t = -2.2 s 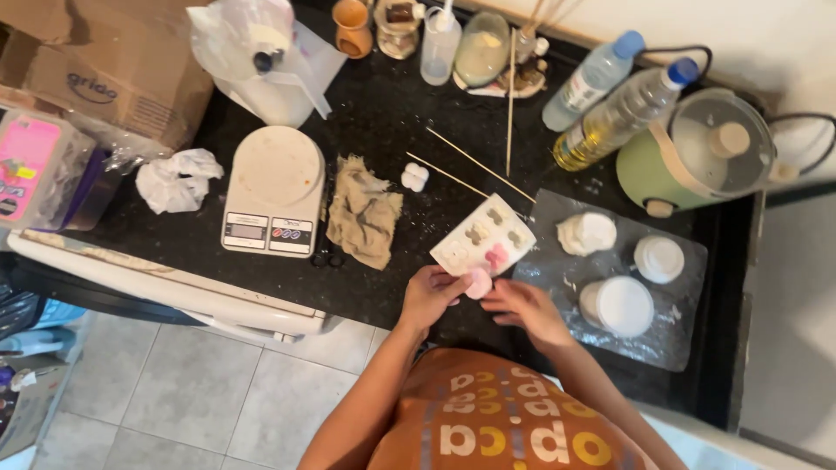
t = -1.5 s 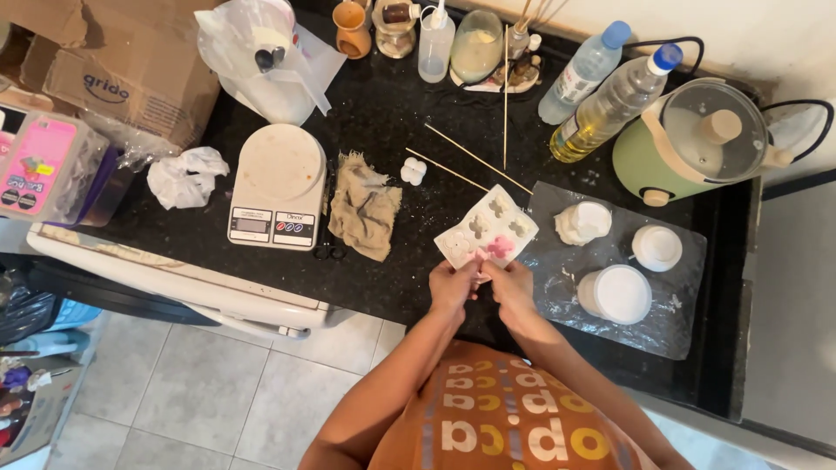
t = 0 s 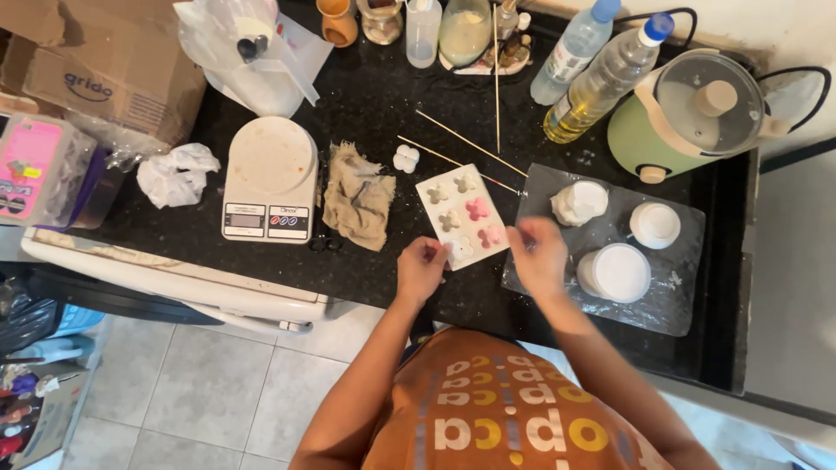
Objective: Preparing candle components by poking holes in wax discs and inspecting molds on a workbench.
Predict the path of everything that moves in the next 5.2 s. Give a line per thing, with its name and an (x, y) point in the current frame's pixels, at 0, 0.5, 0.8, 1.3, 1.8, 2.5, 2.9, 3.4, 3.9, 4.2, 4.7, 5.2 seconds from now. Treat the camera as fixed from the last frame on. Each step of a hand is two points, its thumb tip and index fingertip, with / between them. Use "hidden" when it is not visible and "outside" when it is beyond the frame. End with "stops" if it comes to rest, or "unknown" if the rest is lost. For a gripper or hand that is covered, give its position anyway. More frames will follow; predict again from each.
white silicone six-cavity mold: (462, 215) (461, 215) (460, 217) (458, 217) (464, 217) (463, 216) (482, 218) (488, 205) (474, 203) (484, 194) (470, 200) (480, 185)
white bubble-shaped wax candle: (458, 247) (469, 247) (470, 247) (468, 248) (473, 248) (471, 248) (488, 240) (505, 232) (489, 226) (485, 229) (485, 235) (502, 224)
left hand: (447, 247)/(444, 252) (459, 253)/(458, 264) (457, 260)/(455, 268) (463, 264)/(455, 265) (462, 234)/(458, 245) (465, 237)/(455, 241) (477, 229)/(475, 229) (480, 223)/(484, 223) (464, 218)/(469, 223) (462, 212)/(473, 208) (478, 211)/(490, 210) (481, 210)/(488, 212)
right hand: (511, 230)/(522, 227) (477, 237)/(495, 254) (482, 230)/(502, 251) (485, 239)/(491, 263) (475, 256)/(480, 268) (481, 255)/(485, 257) (508, 231)/(515, 240) (522, 214)/(522, 218) (498, 213)/(505, 220) (504, 214)/(512, 223) (509, 216)/(513, 224) (519, 199)/(521, 208)

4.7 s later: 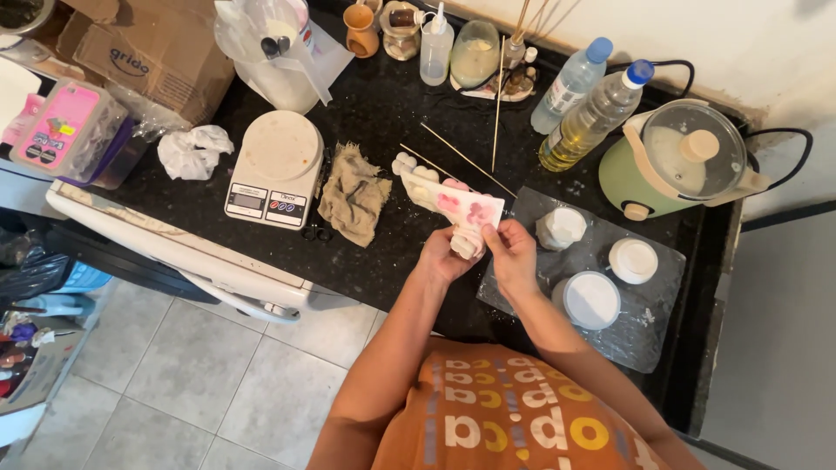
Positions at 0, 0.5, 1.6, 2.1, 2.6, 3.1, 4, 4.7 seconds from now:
white silicone six-cavity mold: (456, 208) (461, 193) (454, 191) (433, 194) (423, 195) (430, 215) (418, 231) (403, 216)
white bubble-shaped wax candle: (465, 243) (477, 231) (485, 230) (478, 233) (480, 240) (525, 227) (541, 234) (461, 243)
left hand: (464, 220)/(477, 222) (458, 215)/(466, 218) (470, 203)/(469, 209) (458, 201)/(459, 211) (450, 204)/(452, 213) (430, 220)/(439, 227) (416, 238)/(409, 248) (470, 264)/(467, 224)
right hand: (486, 225)/(489, 234) (496, 211)/(498, 220) (475, 241)/(481, 219) (479, 243)/(477, 217) (465, 243)/(480, 218) (548, 215)/(504, 206) (511, 246)/(551, 218) (455, 240)/(467, 231)

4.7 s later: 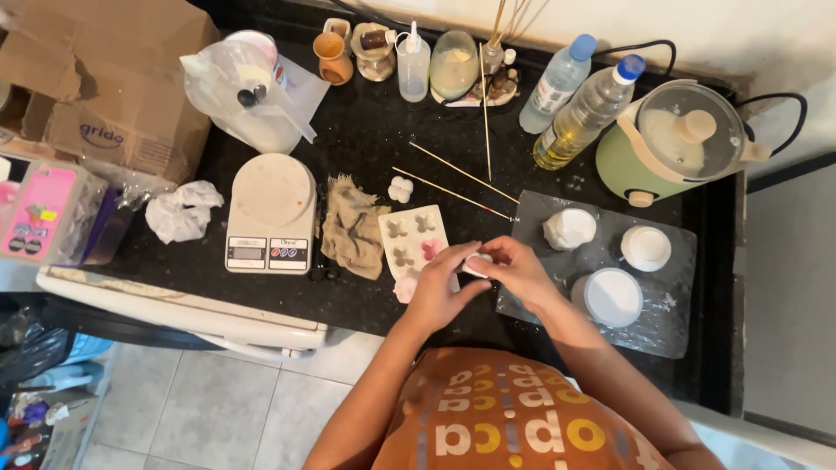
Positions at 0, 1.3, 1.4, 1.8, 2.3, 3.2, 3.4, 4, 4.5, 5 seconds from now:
white bubble-shaped wax candle: (477, 265) (484, 242) (487, 244) (494, 249) (501, 253) (512, 263) (514, 263) (524, 280) (523, 273) (524, 270)
thin wooden skewer: (464, 172) (610, 286) (616, 293) (620, 299) (606, 304) (562, 317) (561, 316) (569, 323) (561, 323) (562, 317)
left hand: (491, 287)/(481, 246) (473, 232)/(485, 230) (477, 235)/(488, 232) (486, 241)/(493, 235) (505, 250)/(500, 238) (529, 276)/(513, 247) (527, 277)/(508, 245) (537, 304)/(524, 250) (533, 298)/(527, 245) (538, 294)/(522, 242)
right hand: (470, 262)/(480, 249) (597, 278)/(587, 283) (601, 283)/(590, 287) (605, 290)/(595, 293) (584, 292)/(580, 292) (556, 311)/(553, 315) (550, 310)/(551, 314) (568, 312)/(558, 321) (560, 319)/(554, 323) (554, 309)/(558, 310)

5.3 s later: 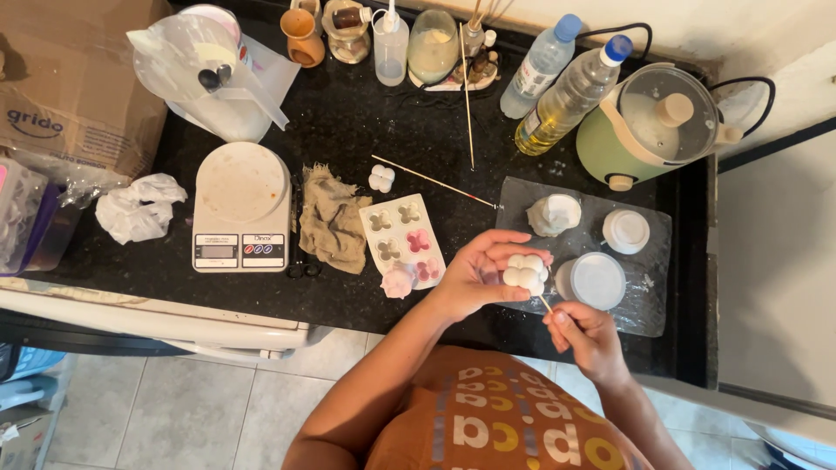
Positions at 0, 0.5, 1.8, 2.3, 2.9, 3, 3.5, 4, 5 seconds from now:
white bubble-shaped wax candle: (525, 273) (511, 246) (498, 237) (496, 240) (482, 230) (485, 231) (496, 235) (500, 238) (505, 249)
thin wooden skewer: (556, 319) (557, 301) (569, 308) (572, 303) (570, 308) (567, 308) (548, 310) (548, 309) (548, 296)
left hand: (534, 300)/(531, 237) (526, 259)/(496, 225) (506, 250)/(498, 216) (490, 250)/(506, 220) (467, 218)/(485, 231) (470, 219)/(489, 230) (480, 231)/(481, 230) (490, 235)/(489, 231) (512, 250)/(498, 240)
right hand: (557, 312)/(546, 327) (547, 294)/(553, 296) (567, 308)/(568, 312) (573, 308)/(572, 303) (572, 313)/(569, 314) (567, 315)/(565, 313) (548, 312)/(546, 310) (547, 311)/(546, 308) (540, 295)/(546, 299)

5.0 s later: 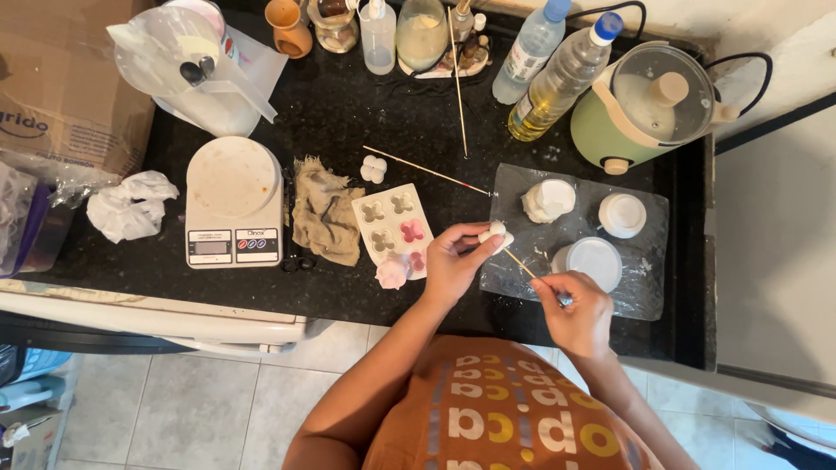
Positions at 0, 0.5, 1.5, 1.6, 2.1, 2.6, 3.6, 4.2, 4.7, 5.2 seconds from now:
white bubble-shaped wax candle: (496, 238) (495, 238) (490, 239) (489, 237) (461, 213) (472, 220) (495, 231) (496, 213) (503, 227) (504, 241)
thin wooden skewer: (541, 283) (537, 284) (530, 289) (532, 287) (539, 297) (510, 271) (509, 282) stops
left hand: (504, 239)/(489, 229) (502, 239)/(489, 230) (494, 241)/(476, 220) (490, 236)/(469, 213) (457, 208)/(432, 207) (478, 221)/(453, 207) (504, 247)/(484, 214) (423, 208)/(463, 200) (453, 215)/(504, 208) (456, 235)/(500, 208)
right hand: (533, 283)/(539, 287) (530, 283)/(534, 286) (525, 287)/(530, 292) (527, 288)/(534, 293) (538, 302)/(546, 307) (507, 273)/(515, 267) (500, 265)/(534, 207) (494, 217)/(494, 192) (499, 248)/(518, 200) (501, 264)/(525, 220)

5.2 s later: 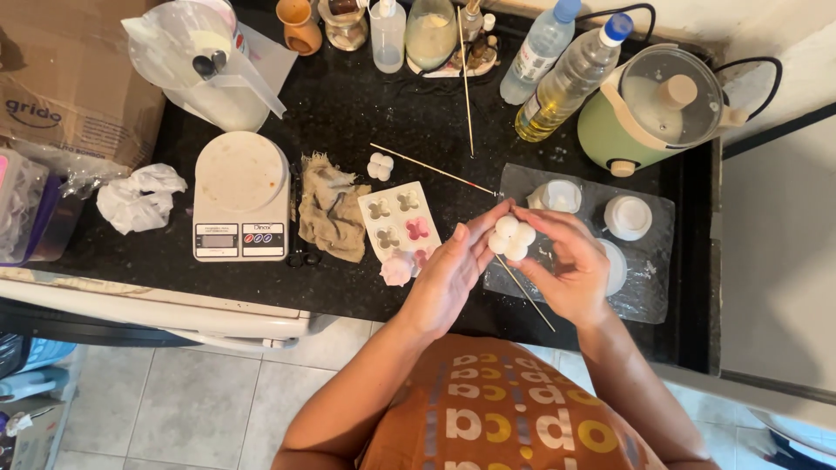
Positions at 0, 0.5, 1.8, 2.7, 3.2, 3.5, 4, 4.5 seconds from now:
white silicone six-cavity mold: (400, 231) (400, 231) (403, 231) (471, 245) (475, 240) (478, 233) (490, 231) (489, 194)
white bubble-shaped wax candle: (511, 238) (495, 198) (352, 110) stops
white bubble-shaped wax candle: (380, 166) (382, 168) (332, 129) stops
left hand: (463, 229)/(507, 204) (401, 178)/(366, 158) (388, 292)/(385, 273) (458, 210)/(458, 206) (465, 197)/(466, 193) (452, 193)/(461, 188) (480, 244)/(472, 212) (467, 222)/(470, 213)
right hand: (507, 260)/(532, 218) (486, 213)/(503, 184) (429, 255)/(441, 255) (465, 205)/(469, 176) (478, 195)/(477, 170) (481, 197)/(481, 173) (494, 168)/(494, 171) (526, 197)/(513, 183)

